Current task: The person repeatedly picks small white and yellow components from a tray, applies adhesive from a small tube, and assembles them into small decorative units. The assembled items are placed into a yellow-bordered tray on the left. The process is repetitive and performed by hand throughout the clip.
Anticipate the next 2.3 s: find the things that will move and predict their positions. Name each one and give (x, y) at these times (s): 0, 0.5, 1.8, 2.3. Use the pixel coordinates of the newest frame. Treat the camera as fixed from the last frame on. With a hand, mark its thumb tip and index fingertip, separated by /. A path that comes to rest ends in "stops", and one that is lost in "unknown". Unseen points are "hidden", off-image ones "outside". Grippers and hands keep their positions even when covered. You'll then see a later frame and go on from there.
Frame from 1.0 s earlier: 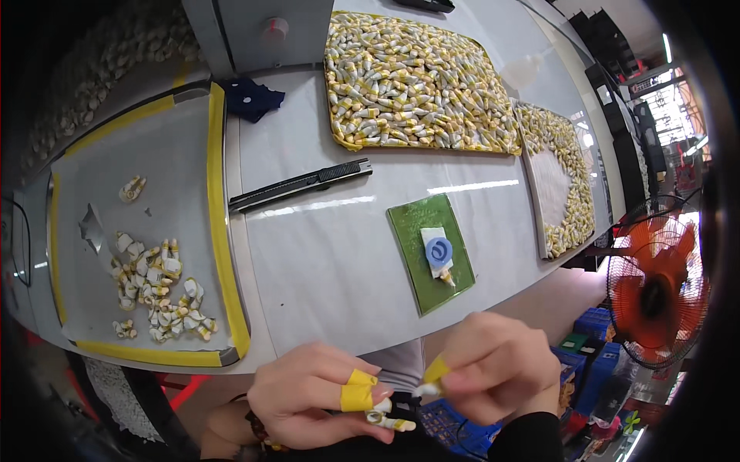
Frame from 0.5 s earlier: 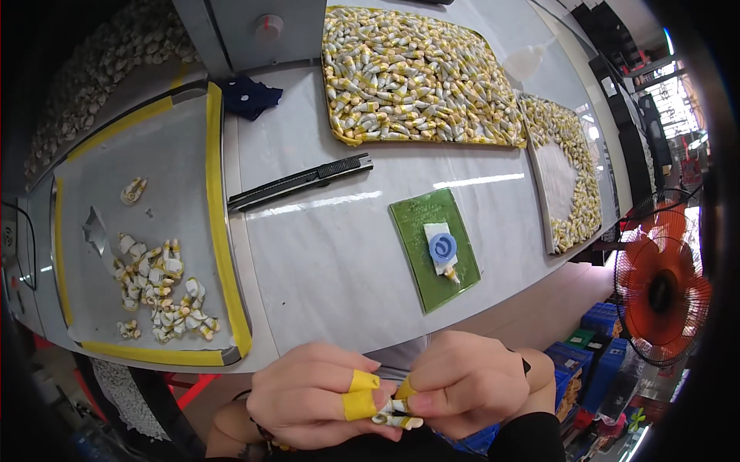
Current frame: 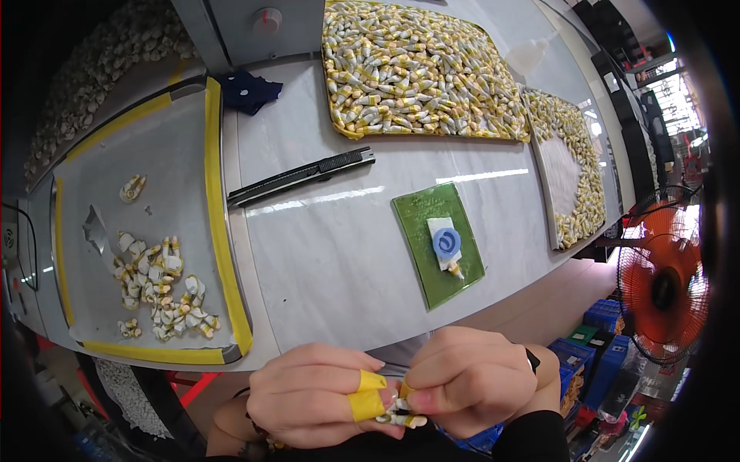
left hand: (400, 423)/(388, 398) (396, 407)/(373, 377) (118, 129)/(122, 86) (146, 71)/(139, 47)
right hand: (404, 394)/(419, 401) (408, 405)/(423, 401) (436, 401)/(450, 382) (489, 369)/(499, 353)

